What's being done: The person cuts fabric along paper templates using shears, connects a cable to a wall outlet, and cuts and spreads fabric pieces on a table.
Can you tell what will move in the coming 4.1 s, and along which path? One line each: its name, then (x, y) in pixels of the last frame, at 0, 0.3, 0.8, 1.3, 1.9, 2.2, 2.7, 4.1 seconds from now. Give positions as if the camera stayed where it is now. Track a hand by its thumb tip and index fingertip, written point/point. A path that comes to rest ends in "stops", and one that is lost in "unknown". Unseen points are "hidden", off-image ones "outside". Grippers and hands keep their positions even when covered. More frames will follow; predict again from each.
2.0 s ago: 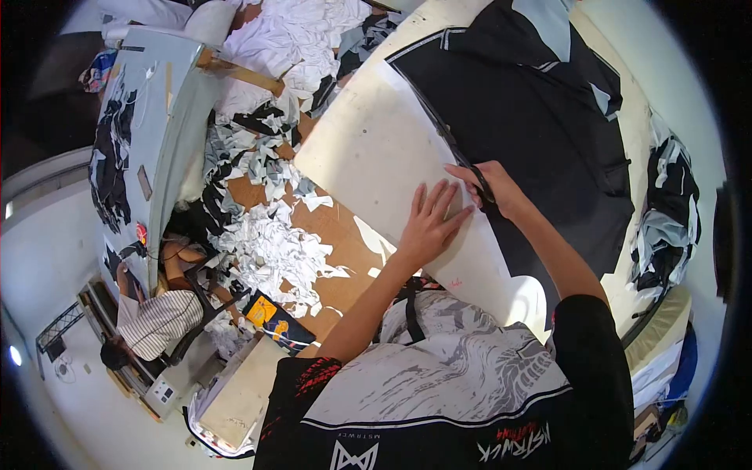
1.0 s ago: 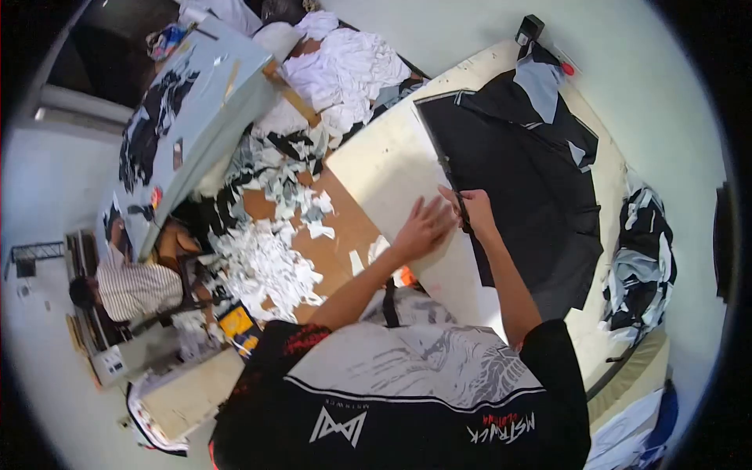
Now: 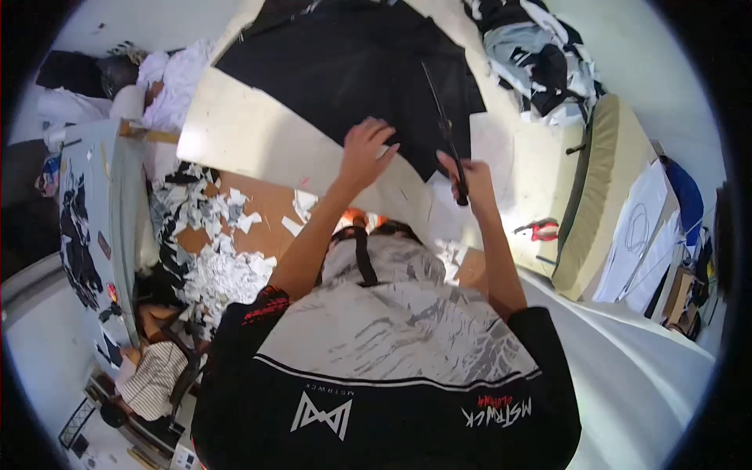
large black shears: (447, 132) (489, 169) (489, 158) (477, 138) (440, 97) (398, 85) (447, 120) (654, 90)
plain black fabric panel with gray back: (358, 76) (327, 91) (347, 111) (286, 3) (294, 18) (326, 38) outside outside
small black and gray fabric pieces with striped trim: (288, 9) (288, 9) (288, 9) (288, 9) outside (383, 16) outside outside
left hand: (395, 148)/(393, 129) (283, 139)/(255, 124) (346, 128)/(343, 124) outside (311, 22)/(313, 10) (289, 1)/outside outside unknown
right hand: (441, 157)/(455, 179) (480, 195)/(487, 218) (477, 184)/(481, 208) (461, 159)/(463, 186) (422, 118)/(427, 142) (382, 113)/(394, 138) (425, 141)/(427, 165) (580, 28)/(598, 54)

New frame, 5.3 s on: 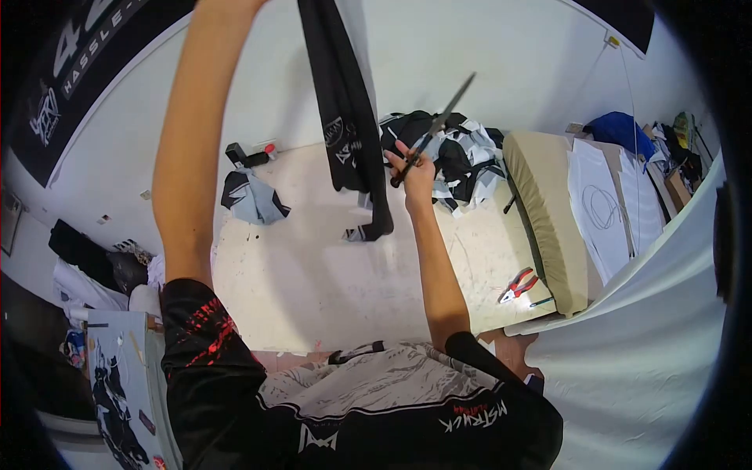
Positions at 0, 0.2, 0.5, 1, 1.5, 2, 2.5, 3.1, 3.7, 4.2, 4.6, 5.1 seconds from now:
large black shears: (409, 133) (403, 133) (420, 133) (476, 125) (439, 183) (406, 184) (415, 244) (443, 262) (476, 295) (472, 295) (478, 321) (492, 324)
black logo-printed fabric panel with white border: (337, 108) (325, 112) (281, 171) (325, 224) (356, 275) (353, 279) (337, 259) (330, 263) (353, 256) (355, 258) (350, 267) (375, 272)

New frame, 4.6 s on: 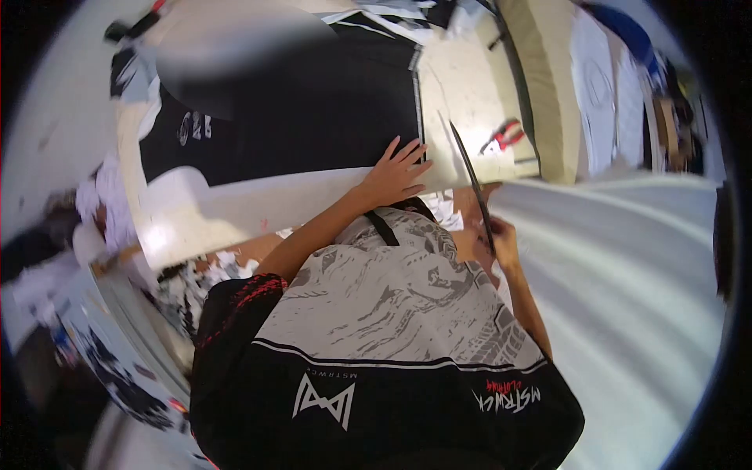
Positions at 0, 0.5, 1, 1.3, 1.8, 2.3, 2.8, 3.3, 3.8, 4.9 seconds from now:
large black shears: (476, 188) (487, 190) (499, 183) (472, 178) (470, 179) (459, 180) (457, 180) (448, 177) (439, 178) (399, 177)
black logo-printed fabric panel with white border: (294, 115) (333, 119) (333, 119) (359, 117) (373, 129) (381, 136) (387, 139) (386, 136) (385, 129) (339, 126)
left hand: (422, 189)/(429, 163) (408, 197)/(402, 193) (432, 185)/(437, 185) (426, 187)/(431, 185) (416, 180)/(420, 184) (419, 185)/(421, 187) (417, 187)/(421, 189) (420, 186)/(423, 188) (422, 187)/(424, 188) (351, 205)/(333, 191)
right hand: (476, 224)/(483, 234) (511, 199)/(510, 210) (516, 182)/(513, 191) (503, 186)/(513, 191) (501, 193)/(512, 192) (490, 194)/(500, 191) (486, 197)/(498, 189) (479, 192)/(492, 185) (471, 193)/(485, 186) (431, 190)/(448, 182)

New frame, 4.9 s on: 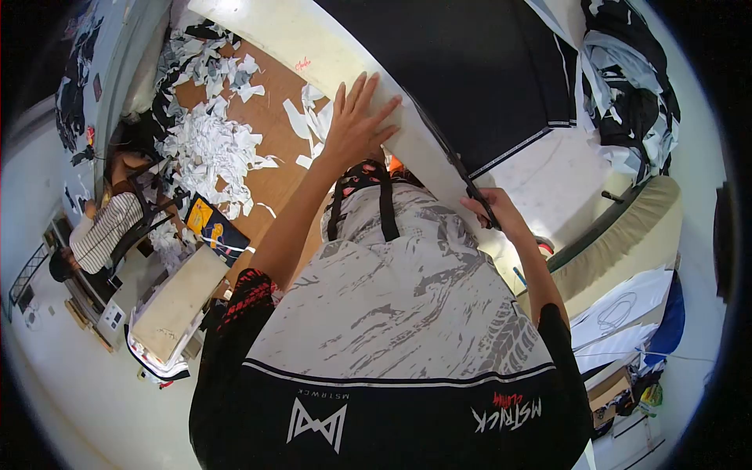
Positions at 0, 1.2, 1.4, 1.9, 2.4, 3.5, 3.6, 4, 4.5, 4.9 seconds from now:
large black shears: (454, 159) (421, 119) (422, 117) (411, 99) (402, 80) (380, 50) (377, 58) (322, 20) outside outside
black logo-printed fabric panel with white border: (470, 70) (448, 50) (453, 54) (450, 51) (455, 44) (444, 10) outside stops
left hand: (395, 125)/(399, 98) (371, 102)/(374, 75) (375, 106)/(379, 78) (381, 109)/(385, 81) (392, 118)/(395, 91) (336, 91)/(338, 61) (294, 72)/(292, 45) (156, 26)/(154, 13) outside unknown
right hand: (462, 199)/(478, 211) (407, 133)/(430, 145) (409, 134)/(433, 146) (394, 110)/(418, 126) (388, 89)/(412, 104) (341, 57)/(370, 65) (333, 68)/(364, 70) (243, 25)/(261, 19) outside unknown

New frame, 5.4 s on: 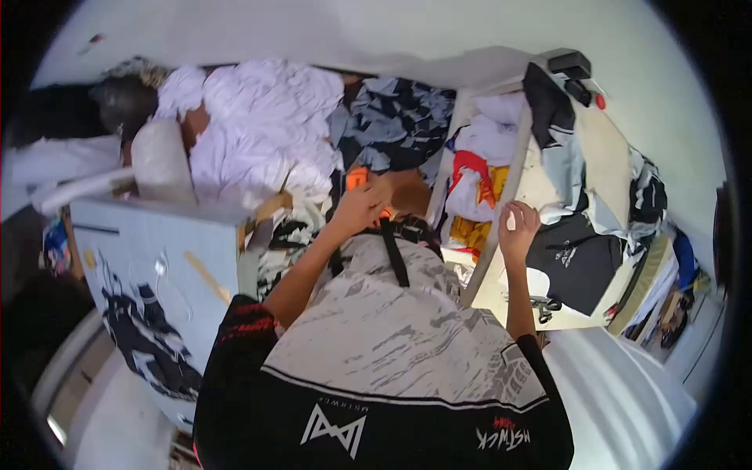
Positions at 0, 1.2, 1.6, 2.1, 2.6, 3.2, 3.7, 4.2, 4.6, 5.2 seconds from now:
white charger with cable: hidden hidden hidden hidden hidden hidden hidden hidden (539, 142) (507, 127)
left hand: (389, 206)/(387, 193) (457, 170)/(450, 160) (493, 168)/(482, 160) (473, 181)/(462, 170) (447, 204)/(440, 198) (351, 176)/(352, 176) (369, 204)/(367, 206) (383, 197)/(383, 199) (374, 197)/(376, 198) (385, 190)/(383, 189)
right hand: (504, 212)/(508, 206) (511, 166)/(513, 158) (522, 173)/(524, 169) (505, 178)/(506, 175) (487, 172)/(490, 170) (417, 200)/(420, 193) (406, 211)/(409, 212) (527, 152)/(522, 153) (529, 139)/(549, 151) (499, 128)/(512, 128)

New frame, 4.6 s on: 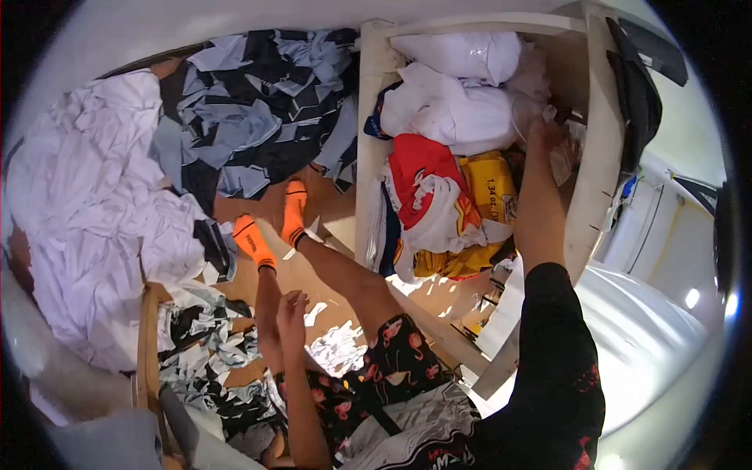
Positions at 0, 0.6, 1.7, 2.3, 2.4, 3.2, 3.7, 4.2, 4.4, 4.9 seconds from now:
white charger with cable: (549, 114) (520, 99) (712, 252) (705, 237) (702, 237) hidden hidden hidden hidden hidden
left hand: (304, 296)/(304, 290) (326, 292)/(317, 286) (709, 322)/(699, 318) unknown
right hand: (536, 109)/(562, 127) (507, 100)/(527, 101) (717, 274)/(719, 254) (683, 223)/(688, 207) (658, 207)/(667, 193) unknown

